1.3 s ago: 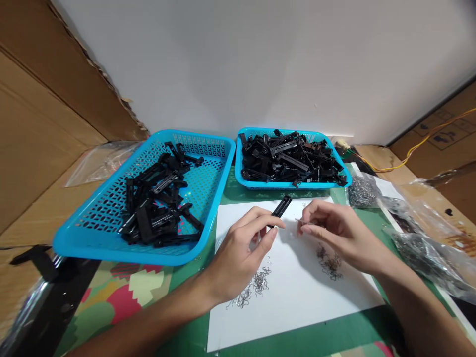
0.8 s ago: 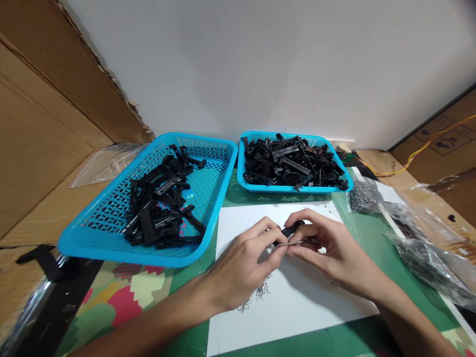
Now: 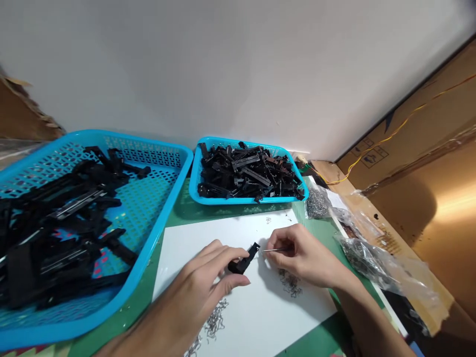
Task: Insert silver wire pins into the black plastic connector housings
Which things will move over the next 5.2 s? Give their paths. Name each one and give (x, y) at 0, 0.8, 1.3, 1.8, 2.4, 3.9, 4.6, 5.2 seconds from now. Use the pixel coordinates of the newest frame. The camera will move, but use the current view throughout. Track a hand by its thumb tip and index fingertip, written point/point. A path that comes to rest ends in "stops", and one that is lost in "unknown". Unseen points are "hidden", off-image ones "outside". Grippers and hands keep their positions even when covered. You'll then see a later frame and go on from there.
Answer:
black plastic connector housing: (245, 259) (247, 267) (248, 267) (246, 267) (244, 263) (228, 248) hidden hidden
left hand: (242, 271)/(249, 258) (248, 280)/(257, 272) (247, 281)/(257, 272) (247, 281)/(256, 273) (245, 274)/(253, 265) (219, 251)/(218, 229) (225, 266)/(235, 270) (217, 256)/(229, 269)
right hand: (272, 258)/(275, 263) (267, 260)/(271, 269) (267, 259)/(275, 267) (263, 259)/(271, 270) (273, 242)/(263, 242) (254, 238)/(243, 243) (168, 174)/(172, 175) (142, 207)/(164, 213)

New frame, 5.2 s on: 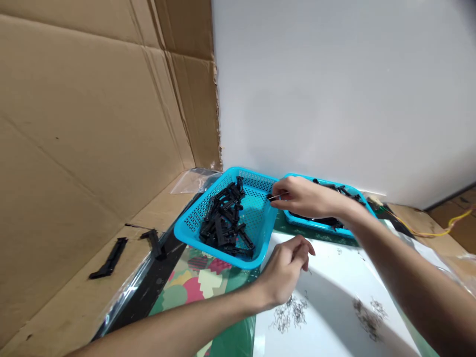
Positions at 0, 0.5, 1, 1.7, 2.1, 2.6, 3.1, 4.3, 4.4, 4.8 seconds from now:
black plastic connector housing: (276, 197) (319, 245) (324, 241) (318, 239) (319, 240) (319, 240) (319, 240) (330, 251) (329, 249) (328, 245)
left hand: (310, 246)/(315, 260) (323, 244)/(317, 247) (324, 250)/(327, 255) (324, 252)/(323, 253) (324, 252)/(324, 253) (324, 251)/(324, 253) (324, 250)/(325, 254) (330, 256)/(329, 274) (329, 255)/(328, 273) (330, 256)/(334, 267)
right hand: (273, 203)/(280, 209) (315, 254)/(314, 261) (355, 244)/(354, 253) (345, 247)/(346, 253) (352, 255)/(355, 265) (350, 256)/(348, 261) (346, 259)/(343, 264) (333, 262)/(332, 265) (332, 260)/(330, 260) (333, 259)/(331, 259)

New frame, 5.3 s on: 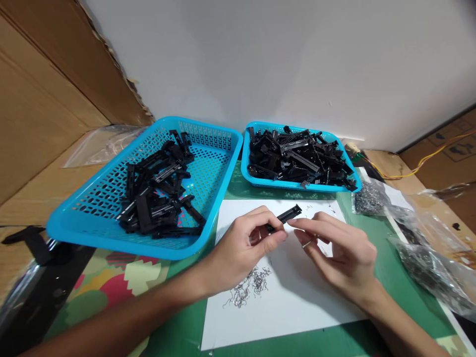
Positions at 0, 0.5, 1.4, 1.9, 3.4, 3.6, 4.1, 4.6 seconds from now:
black plastic connector housing: (285, 217) (293, 230) (285, 229) (289, 230) (291, 235) (285, 238) (278, 237) (276, 206)
thin metal rod tool: (306, 244) (306, 256) (312, 272) (312, 278) hidden hidden hidden hidden
left hand: (290, 232)/(286, 240) (296, 245)/(290, 256) (299, 261)/(282, 216) (295, 257)/(290, 213) (285, 245)/(285, 239) (284, 246)/(284, 243) (280, 244)/(284, 245) (275, 213)/(266, 214)
right hand: (305, 237)/(288, 225) (307, 241)/(294, 248) (298, 252)/(293, 260) (299, 253)/(293, 261) (305, 225)/(297, 223) (294, 228)/(292, 234) (291, 234)/(285, 245) (320, 211)/(317, 214)

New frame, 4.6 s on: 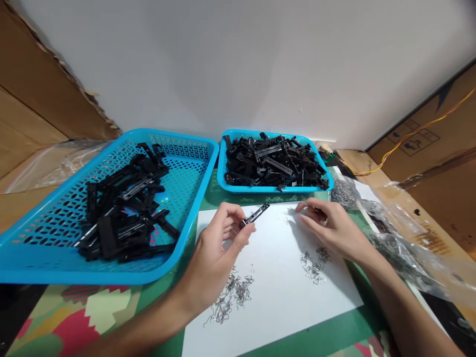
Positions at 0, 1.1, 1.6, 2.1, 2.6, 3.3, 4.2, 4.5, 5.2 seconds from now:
black plastic connector housing: (254, 215) (270, 234) (268, 247) (268, 244) (267, 238) (267, 245) stops
thin metal rod tool: hidden hidden (305, 252) (293, 257) (290, 244) (287, 232) (299, 214) (294, 216) (297, 218)
left hand: (253, 223)/(245, 224) (266, 242)/(277, 248) (272, 249)/(266, 266) (270, 250)/(267, 262) (268, 248)/(269, 255) (272, 259)/(278, 253) (269, 261)/(280, 260) (269, 261)/(281, 258) (267, 259)/(283, 246)
right hand: (299, 215)/(298, 217) (284, 251)/(282, 257) (278, 255)/(275, 261) (280, 254)/(272, 259) (273, 246)/(273, 252) (283, 235)/(291, 247) (287, 220)/(289, 220) (281, 222)/(286, 225) (284, 223)/(290, 229)

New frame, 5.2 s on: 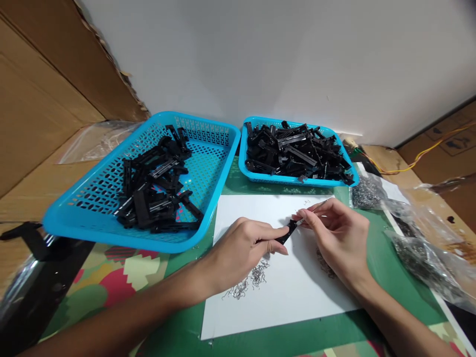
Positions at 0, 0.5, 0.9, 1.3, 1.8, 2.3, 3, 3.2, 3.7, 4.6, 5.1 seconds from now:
black plastic connector housing: (286, 232) (279, 229) (283, 231) (281, 228) (295, 160) hidden hidden hidden hidden hidden hidden
left hand: (282, 244)/(299, 233) (283, 240)/(289, 230) (281, 241)/(294, 232) (285, 236)/(292, 224) (273, 215)/(271, 198) (253, 206)/(267, 218) (265, 221)/(273, 228) (274, 225)/(280, 238) (275, 226)/(274, 235) (282, 227)/(281, 234) (286, 231)/(284, 246)
right hand: (302, 211)/(308, 218) (314, 203)/(314, 210) (299, 209)/(306, 218) (314, 208)/(306, 209) (315, 160)/(304, 165) (254, 171)/(255, 184) (280, 250)/(275, 258) (274, 230)/(277, 236) (264, 225)/(267, 230) (238, 152)/(240, 165) (287, 221)/(281, 227)

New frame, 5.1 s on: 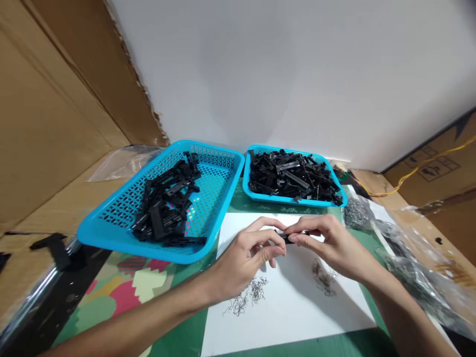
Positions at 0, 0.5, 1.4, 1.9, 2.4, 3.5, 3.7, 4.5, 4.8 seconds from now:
black plastic connector housing: (286, 238) (273, 231) (282, 239) (284, 239) (284, 239) (285, 236) (286, 237) (278, 232) (278, 234)
thin metal rod tool: hidden hidden hidden (303, 239) hidden (313, 283) (315, 282) (310, 246) (308, 235)
left hand: (286, 245)/(284, 259) (279, 233)/(279, 241) (283, 251)/(290, 250) (284, 252)/(289, 249) (285, 255)/(289, 253) (268, 252)/(279, 251) (267, 253)/(279, 253) (276, 251)/(275, 248) (278, 251)/(276, 247)
right hand: (287, 236)/(281, 242) (288, 233)/(283, 235) (293, 233)/(296, 239) (293, 234)/(300, 241) (294, 232)/(302, 243) (293, 256)/(287, 263) (290, 259)/(288, 266) (300, 244)/(280, 240) (309, 230)/(287, 220)

